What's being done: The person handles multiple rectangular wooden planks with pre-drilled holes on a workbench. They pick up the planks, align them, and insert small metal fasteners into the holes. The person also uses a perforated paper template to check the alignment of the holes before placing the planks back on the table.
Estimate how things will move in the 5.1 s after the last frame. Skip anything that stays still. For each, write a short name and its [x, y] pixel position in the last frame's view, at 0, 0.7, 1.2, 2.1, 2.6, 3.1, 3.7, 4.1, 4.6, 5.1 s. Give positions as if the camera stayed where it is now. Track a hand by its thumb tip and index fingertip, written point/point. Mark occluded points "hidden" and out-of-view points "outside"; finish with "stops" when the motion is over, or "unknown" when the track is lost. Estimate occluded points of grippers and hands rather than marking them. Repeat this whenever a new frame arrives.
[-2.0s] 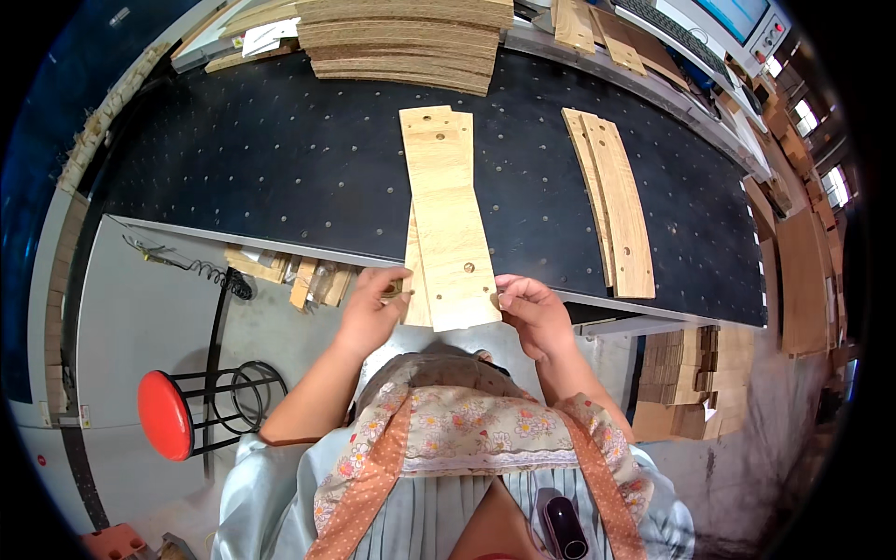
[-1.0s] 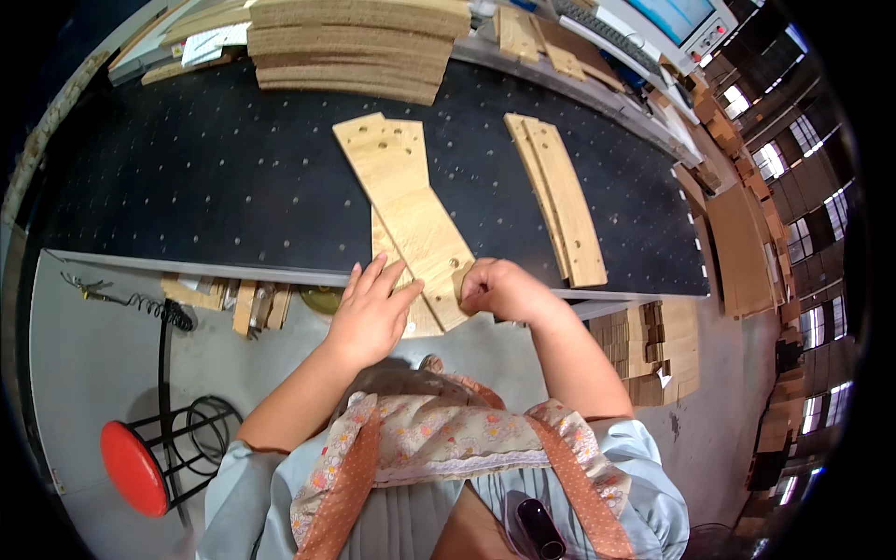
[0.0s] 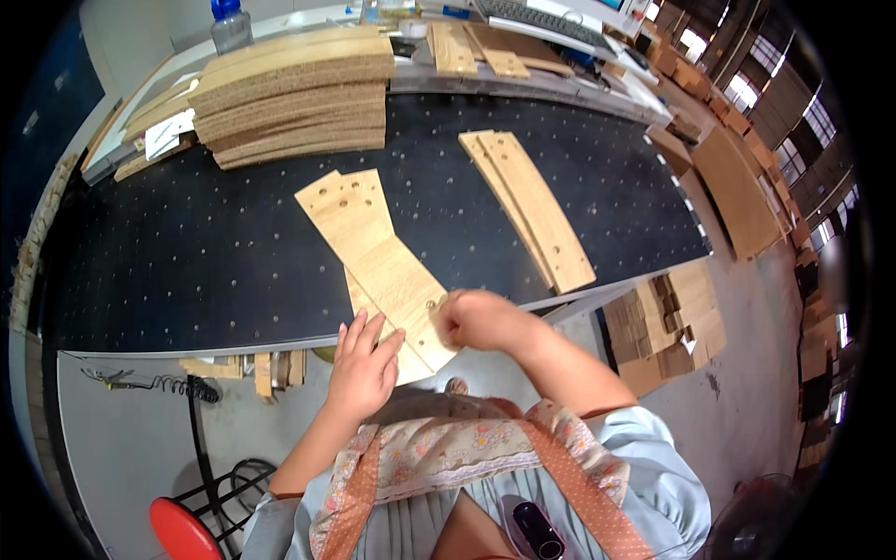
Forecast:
small stack of drilled wooden planks: [378, 269] [379, 269] [376, 272] [383, 277] [406, 288] [428, 300] [428, 298] [430, 292] [409, 290] [390, 285]
left hand: [391, 362]/[399, 335] [390, 363]/[398, 334] [391, 361]/[400, 333] [390, 359]/[399, 332] [400, 363]/[407, 328] [419, 365]/[427, 323] [419, 368]/[426, 325] [422, 370]/[429, 327] [387, 375]/[383, 329] [380, 348]/[387, 338]
right hand: [455, 334]/[452, 331] [457, 341]/[445, 331] [457, 343]/[451, 339] [470, 355]/[469, 351] [467, 347]/[468, 344] [450, 357]/[452, 358] [449, 349]/[459, 337] [441, 358]/[451, 333] [441, 329]/[440, 313] [423, 356]/[432, 333]

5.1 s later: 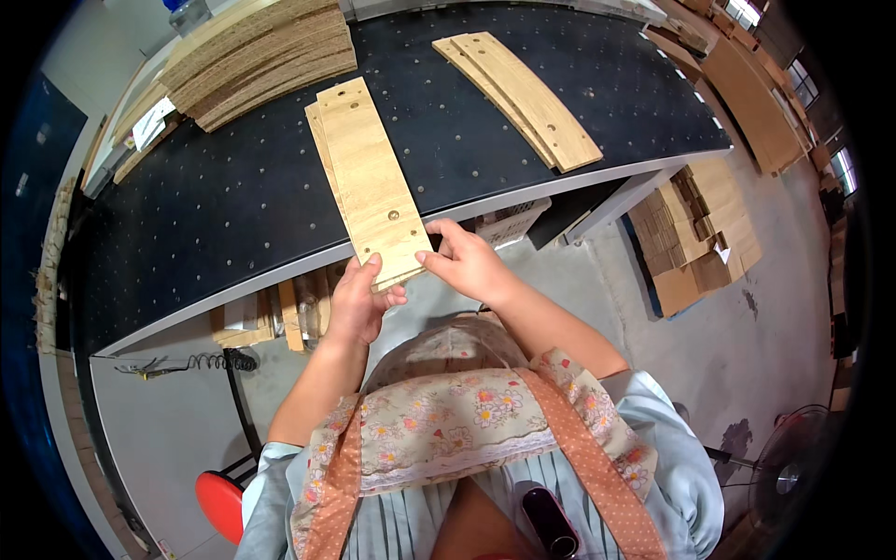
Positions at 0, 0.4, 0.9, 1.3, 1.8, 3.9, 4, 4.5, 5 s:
small stack of drilled wooden planks: [364, 179] [363, 160] [340, 139] [337, 150] [342, 35] [342, 35] [342, 35] [342, 35] [355, 76]
left hand: [373, 256]/[384, 248] [379, 256]/[386, 244] [311, 282]/[319, 275] [296, 312]/[311, 319] [305, 151]/[298, 143] [428, 44]/[423, 40] [407, 38]/[404, 43] [279, 222]/[258, 210] [350, 273]/[301, 221]
right hand: [420, 256]/[430, 233] [474, 244]/[469, 214] [486, 58]/[475, 52] outside/[435, 9] [442, 18]/[437, 18] [478, 59]/[467, 61] [466, 44]/[462, 47] outside [581, 65]/[574, 40]

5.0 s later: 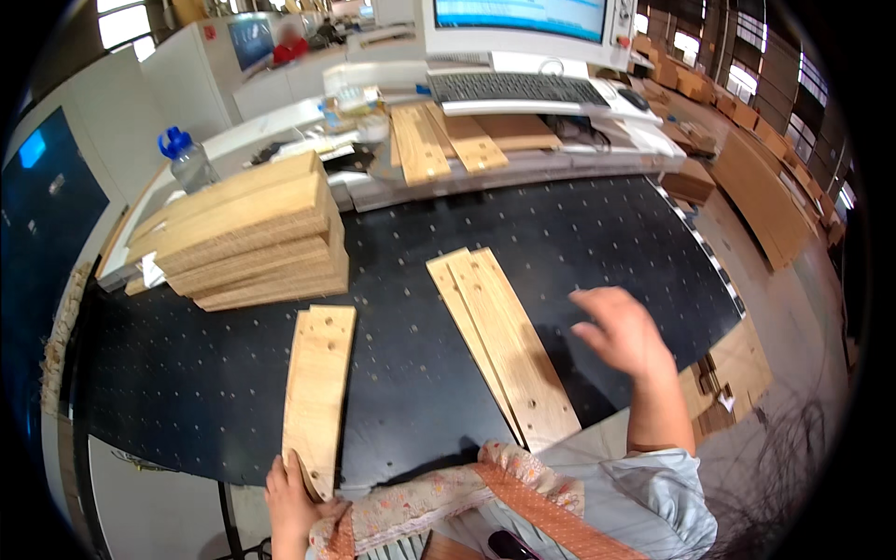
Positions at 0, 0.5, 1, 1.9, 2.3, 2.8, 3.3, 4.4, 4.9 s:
small stack of drilled wooden planks: [318, 396] [328, 402] [302, 397] [287, 396] stops
small stack of drilled wooden planks: [504, 346] [504, 346] [497, 347] [484, 328] stops
left hand: [329, 498]/[288, 452] [316, 496]/[280, 451] [282, 482]/[260, 436] [205, 471]/[185, 436] [181, 443]/[164, 407] [163, 355]/[165, 342] [205, 263]/[206, 263] stops
right hand: [581, 331]/[579, 298] [585, 420]/[596, 398] [543, 407]/[555, 396] [589, 471]/[587, 476] [343, 369]/[340, 350] [203, 285]/[205, 279] [205, 262]/[205, 258] [206, 261]/[205, 259] [208, 270]/[210, 264]

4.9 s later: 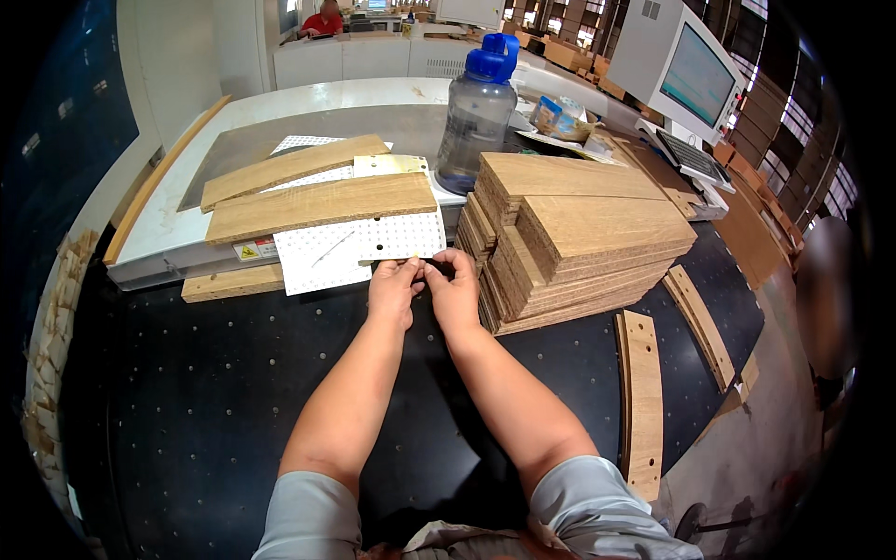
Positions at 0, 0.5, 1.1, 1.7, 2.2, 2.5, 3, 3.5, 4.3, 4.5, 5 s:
small stack of drilled wooden planks: [701, 325] [701, 325] [701, 325] [701, 325] [701, 325] [701, 325] [701, 325] [707, 356] [708, 364] [708, 363] [721, 365]
left hand: [415, 257]/[417, 255] [404, 256]/[407, 257] [403, 256]/[409, 256] [406, 257]/[410, 258] [411, 277]/[422, 274] [439, 347]/[448, 340] [702, 380]/[730, 360] [711, 386]/[724, 365] [710, 391]/[724, 367] [711, 391]/[722, 366] [714, 394]/[732, 372]
right hand: [429, 269]/[438, 260] [423, 266]/[427, 260] [416, 256]/[418, 253] [419, 258]/[420, 254] [432, 284]/[438, 281] [591, 454]/[595, 446] [726, 444]/[727, 442] [734, 404]/[736, 403] [731, 387]/[732, 389] [731, 387]/[733, 389] [727, 389]/[732, 380]

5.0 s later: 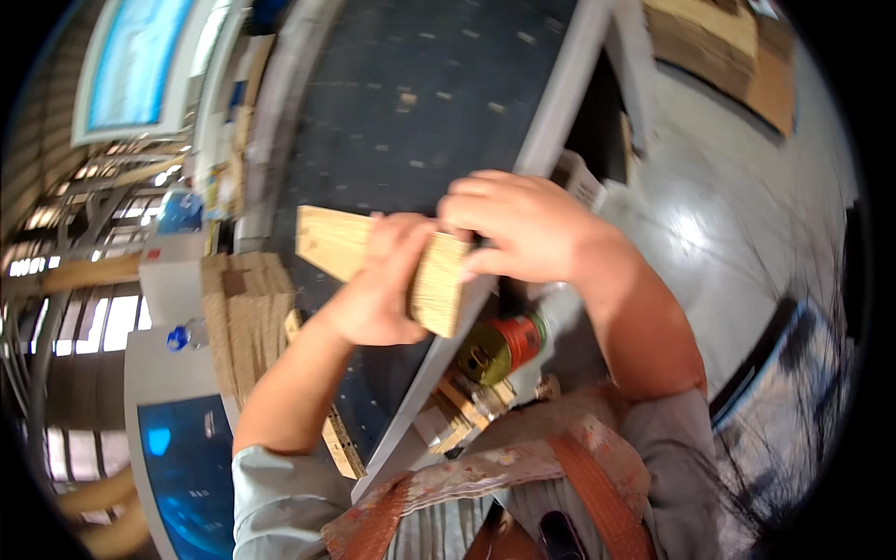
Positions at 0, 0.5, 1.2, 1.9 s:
small stack of drilled wooden planks: [328, 413] [328, 413] [313, 399] [327, 418]
small stack of drilled wooden planks: [381, 262] [354, 254] [329, 276] [268, 369]
left hand: [428, 309]/[437, 227] [444, 301]/[463, 220] [370, 423]/[328, 405] [368, 446]/[342, 417]
right hand: [470, 264]/[471, 231] [485, 307]/[459, 239] [471, 309]/[439, 222] [388, 489]/[376, 462]

